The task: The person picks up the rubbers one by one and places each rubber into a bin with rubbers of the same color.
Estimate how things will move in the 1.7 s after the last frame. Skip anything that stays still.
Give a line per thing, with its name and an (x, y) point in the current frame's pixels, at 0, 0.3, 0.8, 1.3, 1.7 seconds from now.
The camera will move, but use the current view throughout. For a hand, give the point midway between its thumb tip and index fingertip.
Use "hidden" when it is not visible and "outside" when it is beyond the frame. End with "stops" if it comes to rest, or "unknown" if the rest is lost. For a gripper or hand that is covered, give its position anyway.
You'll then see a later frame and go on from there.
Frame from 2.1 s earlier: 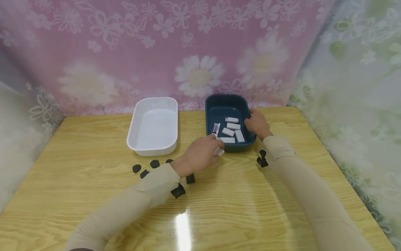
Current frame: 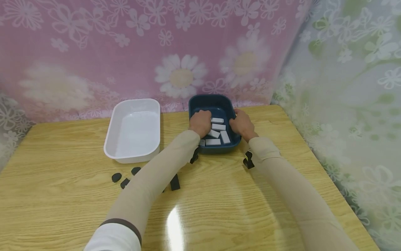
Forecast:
left hand: (213, 121) (213, 124) (215, 123) (203, 121) (173, 142)

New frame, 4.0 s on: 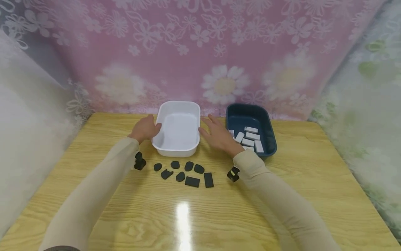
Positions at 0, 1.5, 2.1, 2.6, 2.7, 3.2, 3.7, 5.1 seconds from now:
black rectangular rubber: (209, 180) (208, 175) (199, 146) (179, 133) (178, 137) (182, 147) (186, 147) (186, 147)

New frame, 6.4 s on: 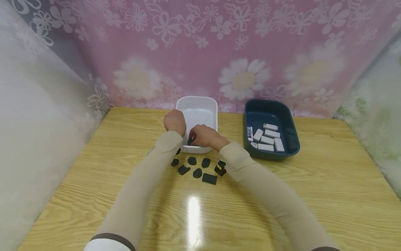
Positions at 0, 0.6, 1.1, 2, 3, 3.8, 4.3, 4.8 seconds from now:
black rectangular rubber: (209, 178) (209, 178) (209, 178) (209, 178) (203, 137) (181, 142) stops
right hand: (194, 142) (194, 144) (191, 140) (210, 172) (208, 141) (186, 142) (185, 140) (183, 140)

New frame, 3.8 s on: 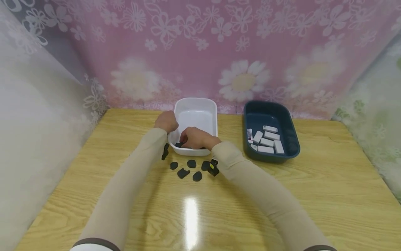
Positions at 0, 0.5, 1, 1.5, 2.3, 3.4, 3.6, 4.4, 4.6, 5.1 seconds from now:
black rounded rubber: (206, 166) (206, 166) (206, 166) (206, 166) (207, 167) (199, 134) (201, 138) (203, 143) stops
right hand: (186, 145) (184, 143) (182, 143) (198, 139) (209, 169) (202, 138) (205, 141) (206, 142) (203, 139) (203, 167)

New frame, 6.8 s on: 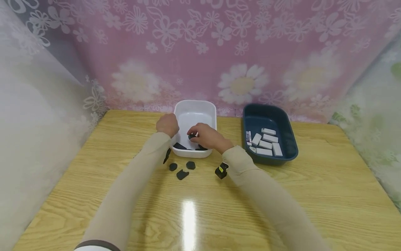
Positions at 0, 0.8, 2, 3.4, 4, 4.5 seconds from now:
black teardrop-shaped rubber: (192, 136) (193, 146) stops
black rounded rubber: (190, 165) (190, 165) (190, 165) (192, 136) (185, 141) (186, 145)
right hand: (194, 137) (194, 144) (194, 171) (194, 138) (187, 140) (186, 138)

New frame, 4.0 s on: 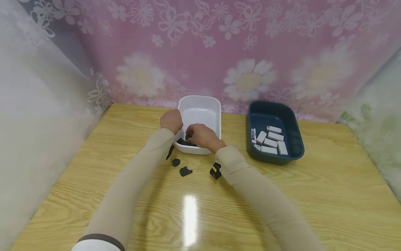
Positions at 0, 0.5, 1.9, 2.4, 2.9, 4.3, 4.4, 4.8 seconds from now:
black notched rubber: (185, 171) (185, 171) (188, 175) (197, 155) (203, 129) (206, 135) stops
right hand: (191, 137) (190, 134) (190, 178) (200, 157) (205, 132) (221, 109) (224, 111) (224, 116)

